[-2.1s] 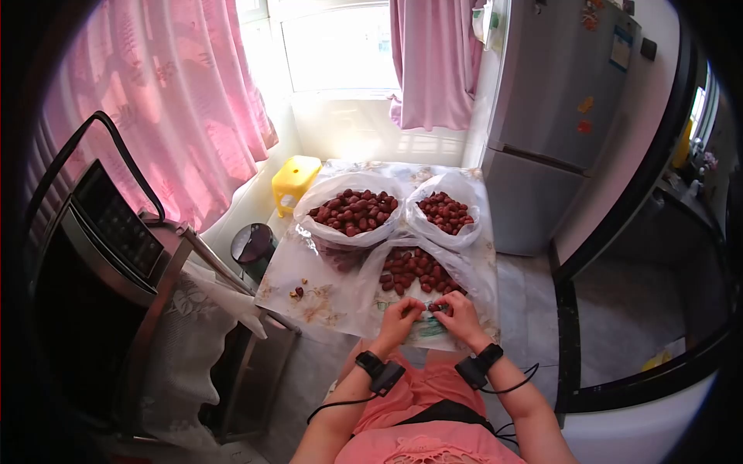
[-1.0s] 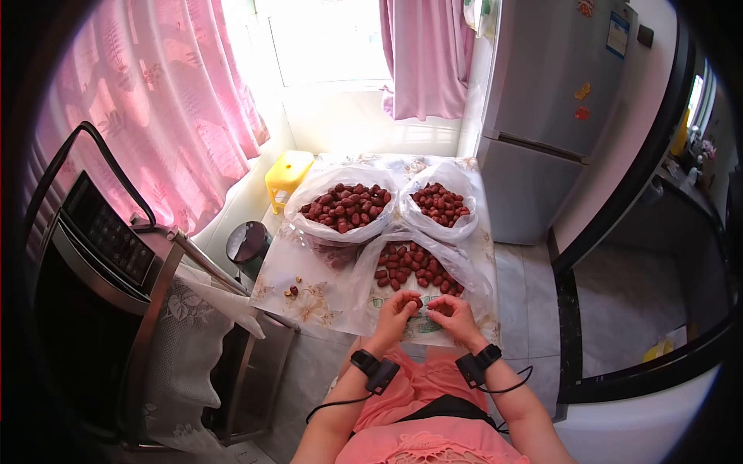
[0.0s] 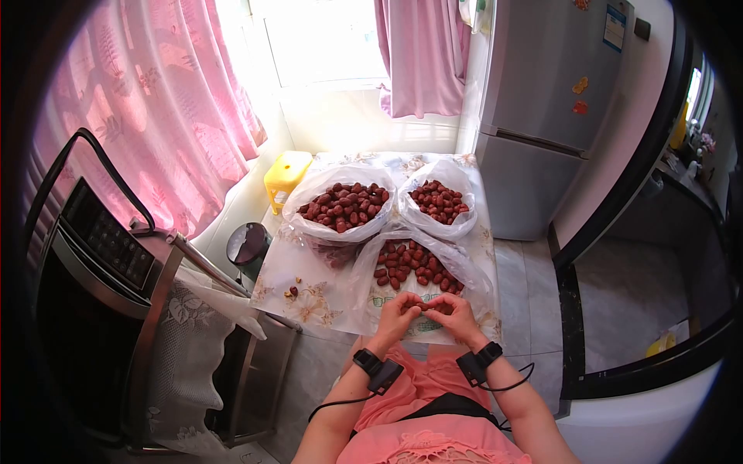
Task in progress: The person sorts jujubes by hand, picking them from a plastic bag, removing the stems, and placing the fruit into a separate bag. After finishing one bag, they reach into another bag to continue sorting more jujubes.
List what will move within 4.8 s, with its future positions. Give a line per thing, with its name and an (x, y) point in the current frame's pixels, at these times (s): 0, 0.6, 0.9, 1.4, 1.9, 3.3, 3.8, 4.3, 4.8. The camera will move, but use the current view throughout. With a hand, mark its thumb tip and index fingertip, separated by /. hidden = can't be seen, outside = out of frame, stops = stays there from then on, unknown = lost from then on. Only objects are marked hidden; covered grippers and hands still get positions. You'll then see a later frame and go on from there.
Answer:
red jujube: (424, 306) (425, 306) (420, 302) (368, 253) hidden hidden hidden hidden hidden
left hand: (417, 309)/(420, 302) (419, 308)/(420, 302) (415, 300)/(419, 297) (365, 255)/(364, 247) (368, 248)/(368, 243) (390, 299)/(391, 292) (389, 298)/(389, 292) (384, 291)/(385, 286) (385, 289)/(386, 282)
right hand: (427, 314)/(428, 306) (428, 313)/(428, 307) (428, 312)/(430, 304) (430, 310)/(431, 304) (431, 310)/(431, 305) (429, 304)/(431, 300) (431, 307)/(431, 303) (451, 297)/(449, 293) (449, 303)/(450, 297)

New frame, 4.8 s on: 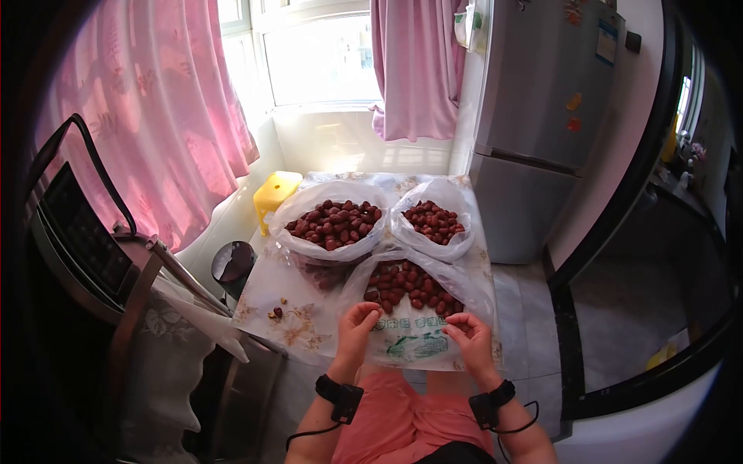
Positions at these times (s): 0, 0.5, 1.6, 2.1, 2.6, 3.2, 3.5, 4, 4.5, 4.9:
red jujube: hidden (418, 303) (407, 321) (397, 324) (398, 321) hidden hidden hidden hidden hidden
left hand: (377, 311)/(378, 305) (378, 310)/(379, 305) (404, 326)/(402, 315) (396, 328)/(397, 322) (395, 324)/(398, 318) (364, 276)/(359, 264) (393, 314)/(394, 301) (390, 314)/(393, 299) (389, 309)/(392, 297) (389, 316)/(391, 304)
right hand: (447, 326)/(448, 320) (419, 311)/(420, 302) (412, 324)/(408, 310) (410, 327)/(409, 313) stops

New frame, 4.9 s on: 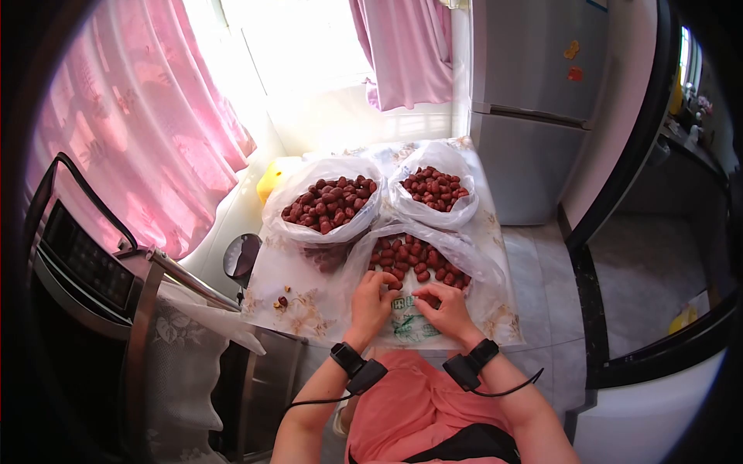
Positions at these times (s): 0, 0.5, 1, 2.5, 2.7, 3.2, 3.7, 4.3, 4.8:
red jujube: (395, 284) (408, 299) (408, 299) (407, 300) (407, 300) (407, 300) (408, 298) (405, 301) (402, 298)
left hand: (394, 295)/(394, 281) (408, 306)/(403, 291) (408, 307)/(401, 292) (409, 309)/(403, 296) (408, 309)/(405, 294) (410, 309)/(401, 295) (409, 306)/(401, 296) (406, 307)/(403, 298) (398, 302)/(405, 290)

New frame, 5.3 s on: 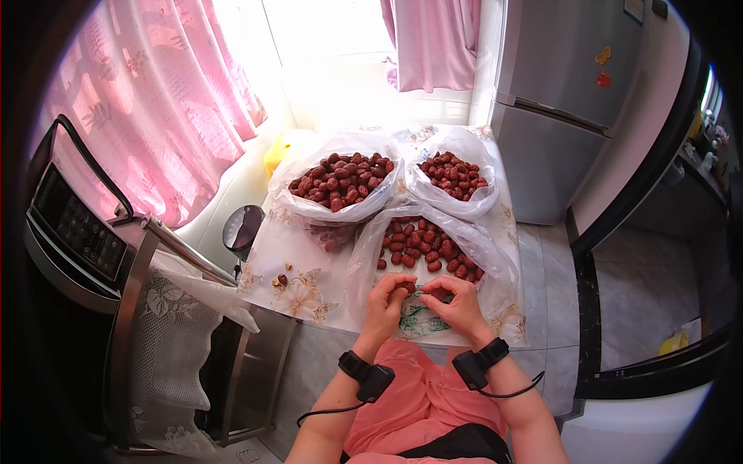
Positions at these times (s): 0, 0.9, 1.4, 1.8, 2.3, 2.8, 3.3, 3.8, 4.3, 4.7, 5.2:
large plastic bag full of jujubes: (339, 191) (339, 191) (339, 191) (339, 191) (346, 178) (339, 184) (342, 189) (327, 180) (333, 188) (331, 186) (329, 182)
left hand: (404, 289)/(412, 279) (405, 289)/(410, 280) (369, 235)/(361, 222) (344, 212)/(338, 199) (321, 169)/(316, 168) (302, 194)/(301, 180) (299, 191)/(298, 182) (269, 173)/(277, 155) (272, 167)/(271, 146) (298, 188)/(300, 183) (302, 169)/(300, 150)

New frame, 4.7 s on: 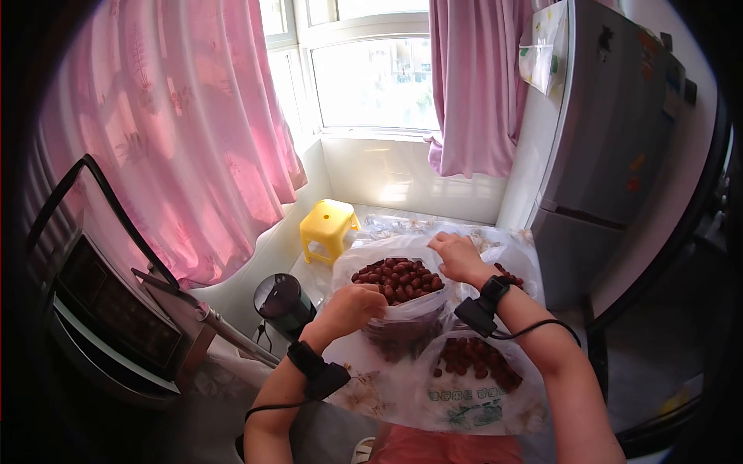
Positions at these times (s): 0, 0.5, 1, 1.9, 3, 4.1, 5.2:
left hand: (380, 313)/(382, 309) (390, 301)/(389, 283) (390, 406)/(394, 402) (448, 407)/(449, 400) (449, 396)/(448, 383) (452, 409)/(461, 403) (477, 393)/(472, 386)
right hand: (438, 265)/(428, 250) (423, 337)/(436, 319) (470, 413)/(465, 406) (502, 401)/(496, 398) (519, 388)/(532, 365) (546, 377)/(556, 362) (507, 392)/(517, 365)

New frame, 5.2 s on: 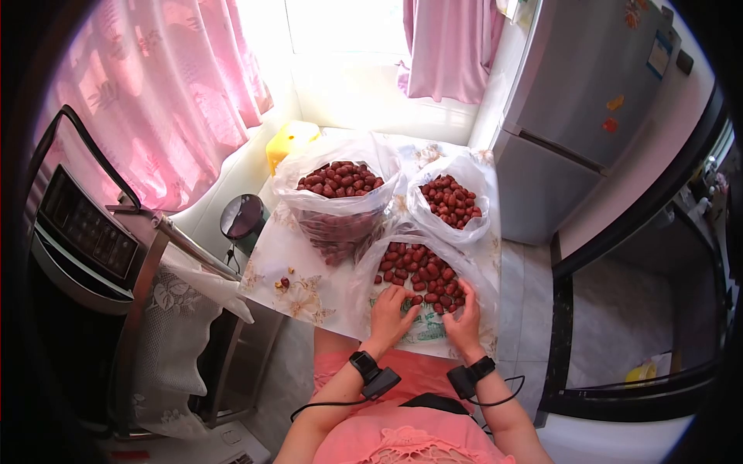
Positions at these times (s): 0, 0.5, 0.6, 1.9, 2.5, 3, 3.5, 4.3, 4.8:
red jujube: (416, 299) (414, 297) (414, 297) (414, 300) (414, 299) (415, 300) (414, 299) (403, 283) (340, 202)
left hand: (417, 306)/(411, 297) (412, 303)/(409, 296) (410, 302)/(409, 296) (410, 302)/(409, 298) (410, 302)/(410, 297) (410, 303)/(410, 298) (410, 303)/(410, 297) (397, 286)/(399, 277) (334, 209)/(336, 205)
right hand: (450, 309)/(460, 280) (456, 311)/(458, 283) (456, 311)/(458, 284) (456, 311)/(450, 293) stops

